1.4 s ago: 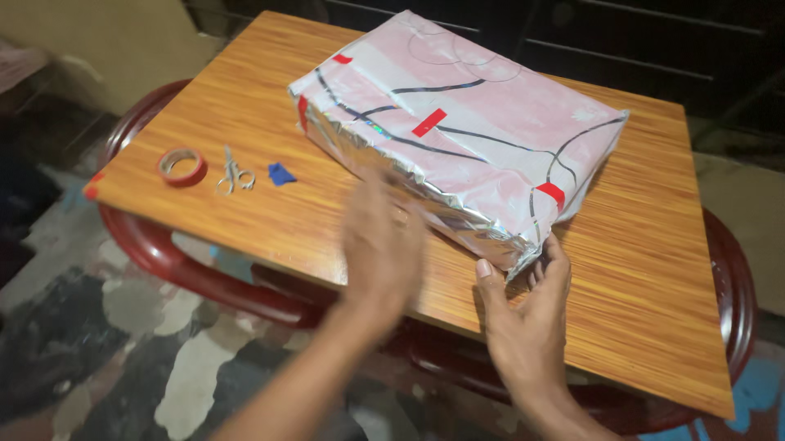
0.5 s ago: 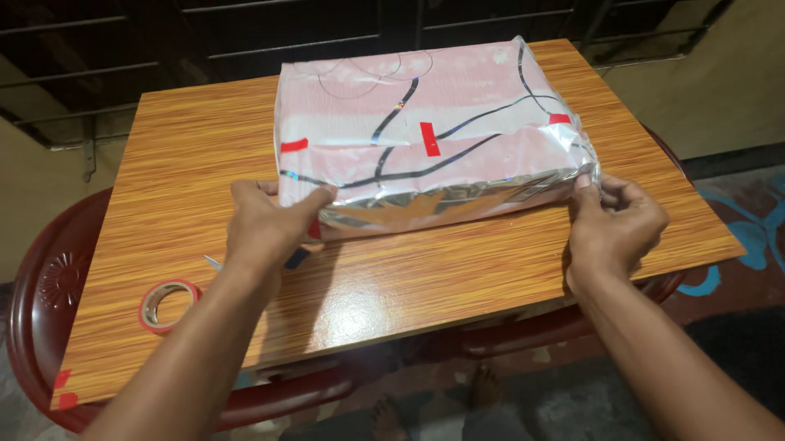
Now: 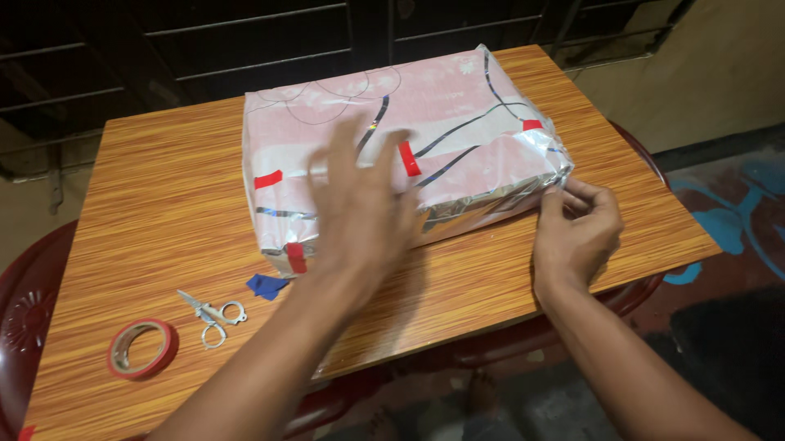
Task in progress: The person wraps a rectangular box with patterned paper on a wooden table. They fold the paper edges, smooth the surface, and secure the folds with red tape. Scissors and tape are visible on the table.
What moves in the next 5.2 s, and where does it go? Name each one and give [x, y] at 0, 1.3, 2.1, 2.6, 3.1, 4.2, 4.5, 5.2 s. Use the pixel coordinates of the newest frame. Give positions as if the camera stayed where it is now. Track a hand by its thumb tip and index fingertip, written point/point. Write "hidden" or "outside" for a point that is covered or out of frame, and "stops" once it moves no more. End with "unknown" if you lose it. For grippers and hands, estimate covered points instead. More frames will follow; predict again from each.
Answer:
strip of red tape: [38, 439] [38, 439] [38, 439] [38, 439] [38, 439] [38, 439] [38, 439] [182, 290]
left hand: [412, 191]/[401, 140] [558, 191]/[534, 117] [576, 196]/[563, 112] [582, 197]/[566, 146] [564, 191]/[564, 150] [61, 435]/[99, 404] outside/[77, 430] [206, 297]/[185, 308]
right hand: [549, 191]/[564, 191] [583, 196]/[580, 169] [615, 118]/[569, 123] [612, 179]/[595, 167] [566, 187]/[569, 158] [548, 183]/[557, 161] stops

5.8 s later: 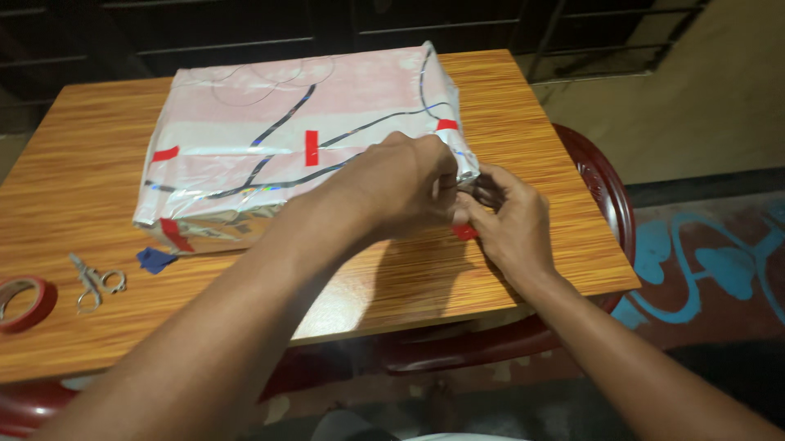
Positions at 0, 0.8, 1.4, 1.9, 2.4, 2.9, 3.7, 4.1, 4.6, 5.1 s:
strip of red tape: [464, 230] [441, 196] [436, 215] [431, 224] [440, 231] [465, 204] [450, 199] [449, 196] [448, 201] [446, 205]
left hand: [453, 224]/[437, 203] [439, 206]/[449, 153] [449, 196]/[443, 121] [450, 190]/[433, 142] [451, 194]/[432, 151] [447, 192]/[431, 126] [437, 195]/[432, 150] stops
right hand: [458, 195]/[467, 169] [447, 200]/[462, 165] [449, 204]/[473, 159] [438, 219]/[427, 215] [440, 226]/[441, 239] [467, 204]/[461, 209] [453, 192]/[445, 202] [446, 185]/[444, 200] [444, 190]/[442, 206] [442, 187]/[450, 219]

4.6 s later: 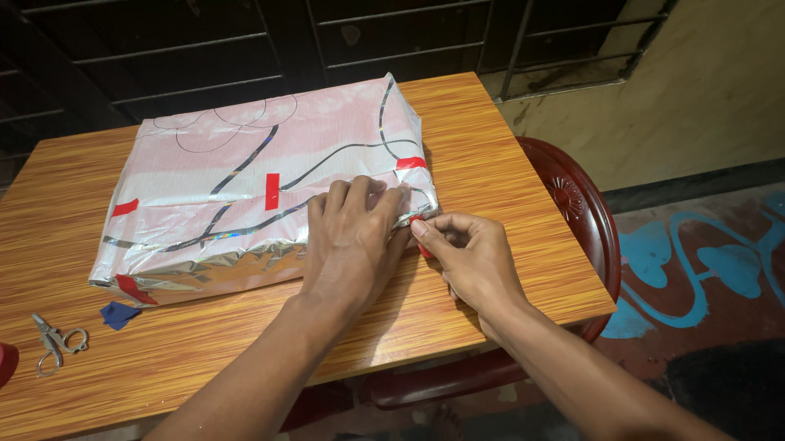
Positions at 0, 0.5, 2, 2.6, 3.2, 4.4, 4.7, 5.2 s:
strip of red tape: hidden hidden hidden hidden hidden outside outside [205, 242]
left hand: [406, 233]/[401, 192] [404, 230]/[402, 192] [410, 225]/[407, 191] [409, 241]/[403, 196] [397, 259]/[395, 183] outside outside [184, 258]/[220, 240]
right hand: [415, 226]/[416, 241] [414, 222]/[426, 253] [428, 239]/[446, 217] [476, 248]/[456, 213] [481, 250]/[461, 215] [302, 350]/[297, 359] [305, 335]/[302, 343] [278, 268]/[263, 273]

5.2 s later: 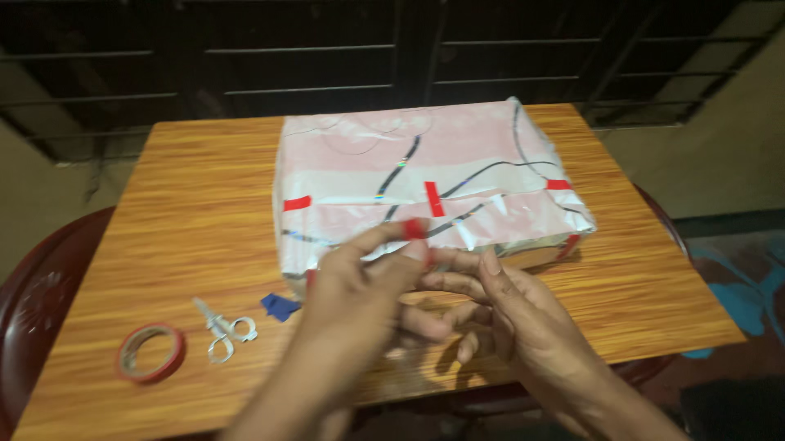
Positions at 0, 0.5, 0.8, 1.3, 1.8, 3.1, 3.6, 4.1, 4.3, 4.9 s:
strip of red tape: [417, 233] [609, 197] [676, 129] [615, 123] [621, 114] [595, 142] [589, 145] [603, 133] [599, 195] [599, 195]
left hand: [417, 246]/[419, 232] [597, 209]/[575, 178] [593, 177]/[572, 141] [551, 147]/[534, 126] [566, 168]/[525, 129] [571, 173]/[546, 152] [573, 175]/[549, 157] [575, 171]/[550, 153] [578, 172]/[548, 141] [580, 169]/[550, 143]
right hand: [486, 263]/[441, 267] [612, 220]/[585, 229] [654, 155]/[643, 137] [565, 158]/[578, 129] [583, 155]/[580, 132] [556, 156]/[552, 177] [548, 166]/[545, 184] [554, 163]/[549, 168] [562, 178]/[550, 165] [568, 189]/[553, 151]

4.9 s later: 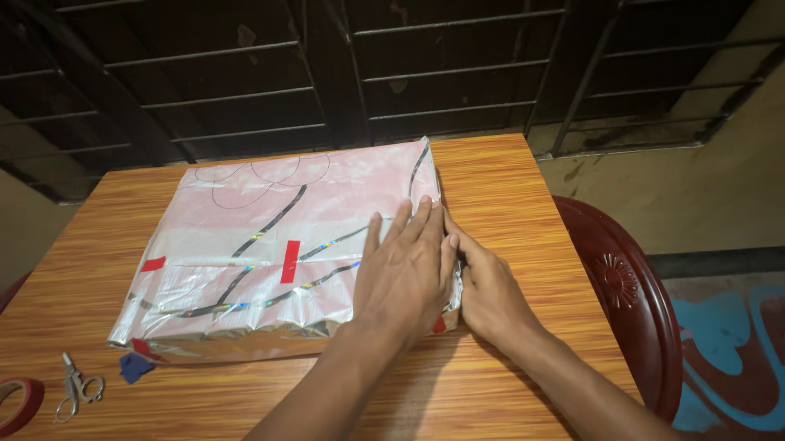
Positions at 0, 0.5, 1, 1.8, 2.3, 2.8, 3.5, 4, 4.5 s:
box wrapped in pink patterned paper: [292, 251] [292, 251] [297, 262] [312, 300] [296, 308] [257, 319] stops
left hand: [453, 237]/[435, 202] [322, 244]/[295, 205] [184, 252]/[148, 249] [176, 284]/[204, 278] [171, 285]/[198, 274] [196, 267]/[185, 222] [303, 274]/[295, 225] [256, 323]/[242, 272] [146, 309]/[164, 293]
right hand: [457, 255]/[443, 209] [457, 223]/[460, 196] [424, 230]/[425, 205] [485, 312]/[494, 279] [331, 277]/[366, 224] [231, 329]/[260, 269] [307, 283]/[319, 264] [258, 265]/[272, 209] [168, 327]/[186, 269]

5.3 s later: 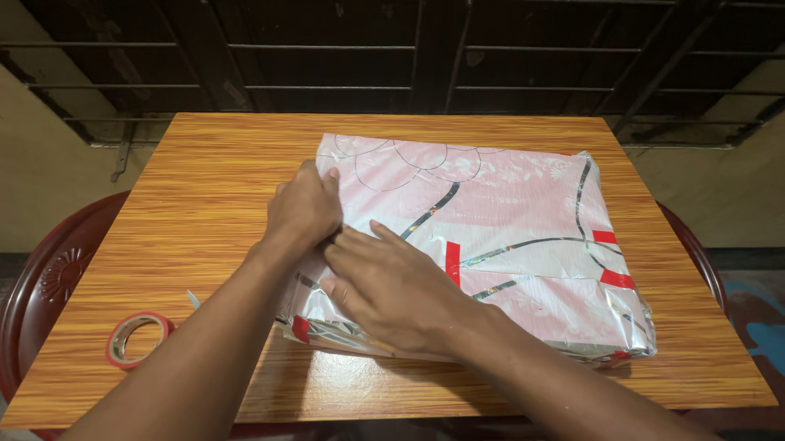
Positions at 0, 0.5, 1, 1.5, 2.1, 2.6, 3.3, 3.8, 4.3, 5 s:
box wrapped in pink patterned paper: [459, 247] [459, 247] [459, 247] [459, 247] [459, 247] [459, 247] [458, 249] [455, 246] [482, 263] [472, 289]
left hand: [334, 169]/[317, 178] [318, 192]/[311, 154] [449, 194]/[449, 156] [419, 196]/[370, 151] [413, 211]/[346, 170] [321, 150]/[311, 144] [334, 175]/[342, 169] [326, 209]/[300, 187] [363, 223]/[327, 172] [428, 273]/[355, 202]
right hand: [330, 279]/[335, 270] [481, 212]/[502, 164] [457, 203]/[464, 161] [472, 210]/[508, 164] [496, 244]/[547, 204] [648, 187]/[608, 180] [623, 291]/[597, 258] [618, 223]/[616, 213] [595, 186]/[605, 184] [534, 157]/[549, 156]

